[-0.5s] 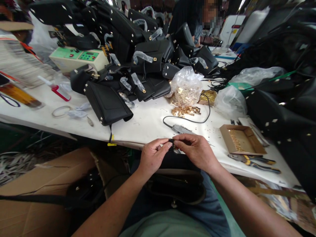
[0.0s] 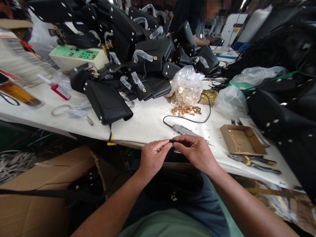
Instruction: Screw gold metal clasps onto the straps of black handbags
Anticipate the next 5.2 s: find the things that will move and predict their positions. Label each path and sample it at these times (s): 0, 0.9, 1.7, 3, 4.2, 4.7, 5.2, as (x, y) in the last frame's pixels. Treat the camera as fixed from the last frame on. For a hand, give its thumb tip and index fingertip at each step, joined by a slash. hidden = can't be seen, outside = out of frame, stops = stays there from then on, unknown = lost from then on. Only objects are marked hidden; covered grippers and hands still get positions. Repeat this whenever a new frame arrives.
left hand: (170, 144)/(172, 142) (171, 146)/(171, 145) (172, 147)/(171, 145) (171, 150)/(170, 149) (171, 147)/(171, 148) (171, 145)/(171, 146) (172, 143)/(172, 145)
right hand: (174, 144)/(171, 143) (173, 146)/(171, 145) (174, 147)/(171, 148) (175, 149)/(171, 150) (175, 148)/(171, 147) (180, 141)/(180, 143) (174, 152)/(172, 152)

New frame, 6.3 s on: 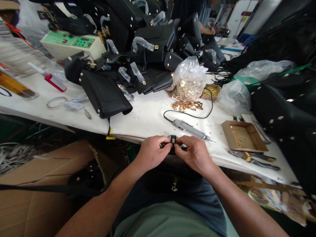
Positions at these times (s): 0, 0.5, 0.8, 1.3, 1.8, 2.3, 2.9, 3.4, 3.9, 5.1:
black handbag with beige-lined flap: (175, 174) (175, 174) (174, 174) (175, 174) (174, 173) (174, 173) (174, 175) (174, 174) (180, 186) (182, 188)
gold metal clasp: (173, 140) (173, 140) (173, 140) (173, 141) (172, 138) (172, 139) (173, 139) (173, 140) (175, 162) hidden
left hand: (171, 145)/(173, 146) (170, 145)/(174, 145) (170, 145)/(173, 146) (169, 145)/(173, 147) (170, 143)/(170, 148) (171, 144)/(171, 148) (171, 144)/(171, 150) (170, 144)/(171, 148) (172, 164)/(171, 169) (174, 180)/(186, 164)
right hand: (177, 145)/(176, 148) (178, 146)/(176, 148) (177, 145)/(176, 148) (177, 145)/(176, 149) (177, 145)/(174, 145) (180, 143)/(178, 145) (176, 144)/(175, 147) (191, 150)/(190, 137) (191, 180)/(184, 177) (185, 172)/(187, 180)

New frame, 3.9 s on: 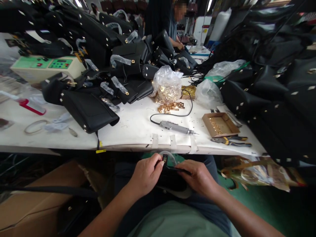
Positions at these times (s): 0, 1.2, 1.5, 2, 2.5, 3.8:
black handbag with beige-lined flap: (172, 179) (173, 180) (169, 177) (167, 166) (167, 164) (167, 159)
gold metal clasp: (164, 159) hidden hidden (166, 140) stops
left hand: (161, 161)/(162, 166) (166, 176)/(174, 158) (169, 166)/(163, 167) (164, 152)/(158, 152) (165, 150)/(167, 144) (164, 149)/(167, 144)
right hand: (181, 171)/(174, 171) (173, 164)/(175, 171) (169, 153)/(170, 157) (166, 138)/(168, 143) (166, 137)/(169, 141) (169, 141)/(168, 138)

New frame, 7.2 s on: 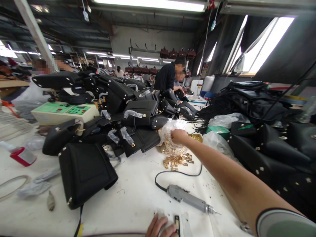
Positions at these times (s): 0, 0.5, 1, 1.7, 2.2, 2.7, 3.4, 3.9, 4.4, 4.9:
handful of gold metal plates: hidden (175, 125) (185, 113) (218, 160) (211, 171) stops
gold clasp backing plate: hidden hidden hidden hidden hidden hidden hidden (203, 182) (192, 200) (179, 222)
right hand: (171, 139)/(172, 136) (175, 130)/(175, 127) (183, 115)/(182, 113) (214, 160)/(216, 158) (217, 163)/(213, 158) (205, 178)/(205, 175) (206, 172)/(206, 172) (205, 177)/(205, 183) (191, 224)/(186, 221) (184, 236)/(178, 232)

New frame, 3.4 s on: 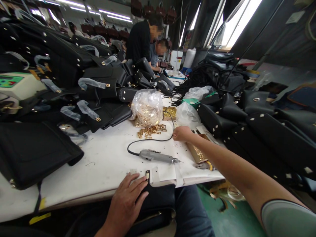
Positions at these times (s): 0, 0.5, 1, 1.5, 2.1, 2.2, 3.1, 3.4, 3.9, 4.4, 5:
black handbag with beige-lined flap: (154, 209) (150, 212) (149, 217) (148, 218) (148, 214) (148, 214) (148, 213) (148, 212) (147, 211) (148, 209) (149, 209)
gold clasp backing plate: hidden (168, 143) (158, 158) (147, 175) (147, 178) stops
left hand: (143, 190)/(148, 183) (144, 191)/(148, 184) (147, 193)/(149, 185) (147, 193)/(149, 186) (147, 193)/(148, 186) (148, 192)/(148, 186) (147, 192)/(148, 187) (147, 192)/(147, 186) (147, 192)/(148, 184) (147, 191)/(147, 184) (145, 194)/(150, 189)
right hand: (175, 137)/(175, 137) (169, 139)/(170, 144) (155, 174)/(151, 173) (149, 183)/(145, 182) (151, 183)/(146, 177) (153, 184)/(145, 178) (150, 182)/(146, 183) (151, 182)/(147, 182) (152, 181)/(146, 170) stops

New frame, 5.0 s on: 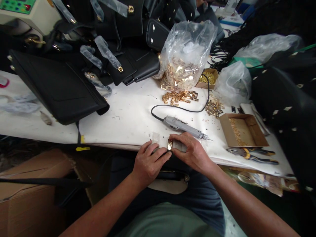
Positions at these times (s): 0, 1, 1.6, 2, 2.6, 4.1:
grey electric screwdriver: (184, 128) (184, 128) (184, 128) (184, 128) (184, 128) (243, 100)
left hand: (165, 157)/(171, 155) (167, 156)/(171, 154) (167, 156)/(171, 154) (167, 155)/(171, 152) (168, 155)/(171, 149) (167, 155)/(173, 148)
right hand: (174, 147)/(170, 137) (174, 147)/(169, 137) (173, 147)/(168, 137) (175, 147)/(170, 132) (174, 148)/(172, 132) (252, 96)/(233, 103)

